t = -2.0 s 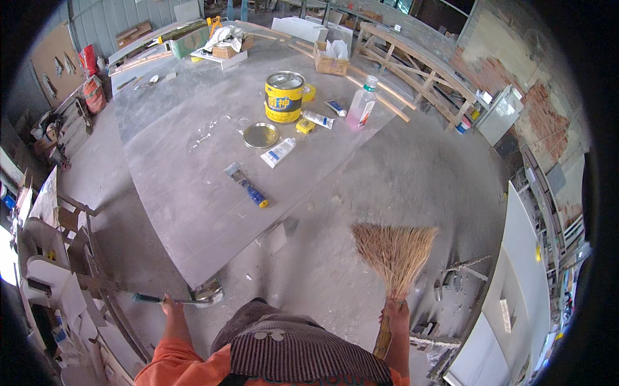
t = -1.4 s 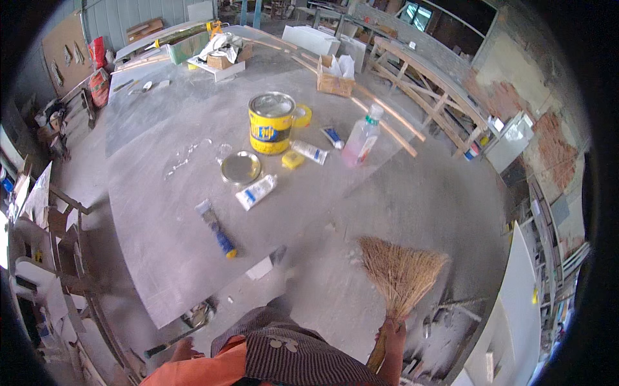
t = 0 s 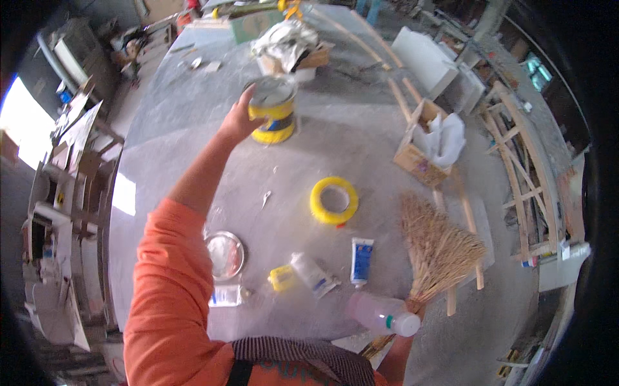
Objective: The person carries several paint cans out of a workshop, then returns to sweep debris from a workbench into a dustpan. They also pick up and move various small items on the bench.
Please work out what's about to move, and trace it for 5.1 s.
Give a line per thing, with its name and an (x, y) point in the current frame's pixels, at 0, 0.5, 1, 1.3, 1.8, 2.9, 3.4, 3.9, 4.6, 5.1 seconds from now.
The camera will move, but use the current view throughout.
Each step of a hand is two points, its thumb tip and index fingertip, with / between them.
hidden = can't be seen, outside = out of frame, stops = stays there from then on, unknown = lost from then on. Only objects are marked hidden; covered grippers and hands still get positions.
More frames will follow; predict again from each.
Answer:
yellow paint can: (272, 110) (270, 109) (270, 109) (270, 109) (270, 109) (269, 113) (289, 93) stops
round metal can lid: (223, 256) (223, 256) (227, 259) (225, 260) (216, 196) (290, 70) stops
yellow tape roll: (334, 200) (334, 200) (334, 200) (334, 200) (334, 200) (334, 200) (334, 200) (337, 194) (230, 118) (228, 124)
left hand: (264, 123)/(256, 101) (230, 281)/(235, 228) (223, 267)/(223, 222) (220, 254)/(216, 232) (211, 212)/(212, 209) (247, 110)/(248, 117) (295, 135)/(295, 131) (321, 214)/(328, 205) (232, 133)/(230, 123) (347, 267)/(365, 264)

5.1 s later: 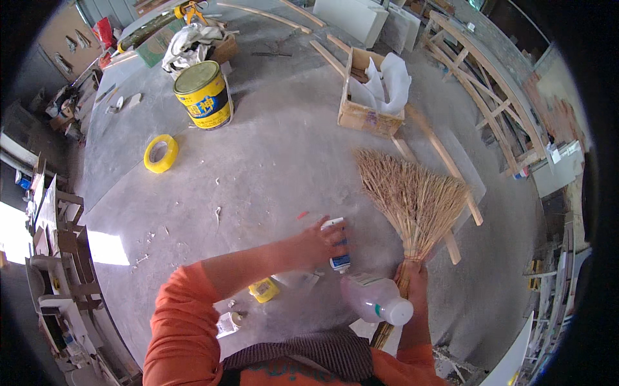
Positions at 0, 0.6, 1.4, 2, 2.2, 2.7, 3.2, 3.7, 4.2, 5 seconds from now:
straw broom: (414, 207) (411, 206) (399, 205) (400, 208) (401, 205) (404, 189) (404, 180) (410, 188) (401, 198) (442, 172)
blue and white tube: (337, 245) (293, 269) (244, 156) (238, 136) stops
worn white tube with blue stripe: (298, 281) (298, 281) (229, 143) (231, 194) (203, 257) (183, 354) (204, 356) (201, 342) (202, 339) (204, 335)
wide white and blue tube: (228, 324) (228, 324) (228, 324) (228, 324) (228, 324) (228, 324) (228, 324) (232, 308) (257, 239) (216, 333)
left hand: (326, 253)/(344, 245) (281, 277)/(292, 261) (243, 156)/(231, 148) (245, 198)/(246, 193) (216, 254)/(221, 247) (179, 350)/(179, 340) (202, 359)/(190, 348) (231, 318)/(228, 306) (258, 246)/(255, 238) (223, 340)/(210, 337)
right hand: (410, 261)/(407, 260) (408, 257)/(404, 256) (398, 263)/(396, 264) (401, 264)/(398, 264) (403, 260)/(400, 258) (409, 240)/(404, 240) (414, 234)/(407, 234) (415, 241)/(408, 237) (410, 252)/(406, 248) (423, 253)/(426, 237)

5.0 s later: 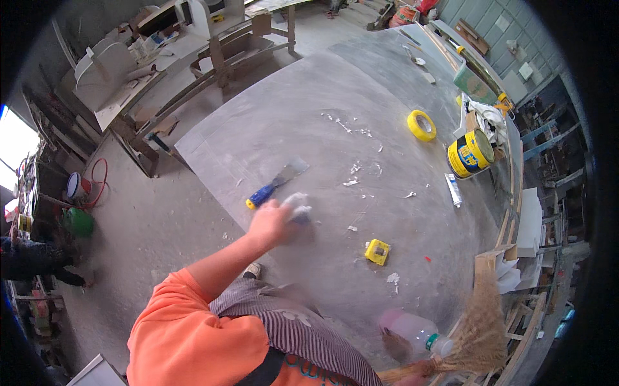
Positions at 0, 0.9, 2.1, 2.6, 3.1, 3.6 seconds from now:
straw broom: (479, 333) (396, 182) hidden hidden hidden hidden
long-handled green dustpan: (161, 145) (161, 145) (161, 145) (161, 145) (164, 183) (146, 203)
wide white and blue tube: (299, 216) (184, 244) (159, 145) hidden hidden hidden
left hand: (294, 225)/(288, 210) (182, 241)/(185, 235) (146, 174)/(144, 167) (173, 144)/(156, 126) (196, 129)/(190, 123) (144, 154)/(149, 162)
right hand: (419, 355)/(426, 351) (367, 276)/(394, 253) (165, 164)/(167, 152) (214, 146)/(229, 141) (249, 153)/(262, 133) (213, 134)/(219, 135)

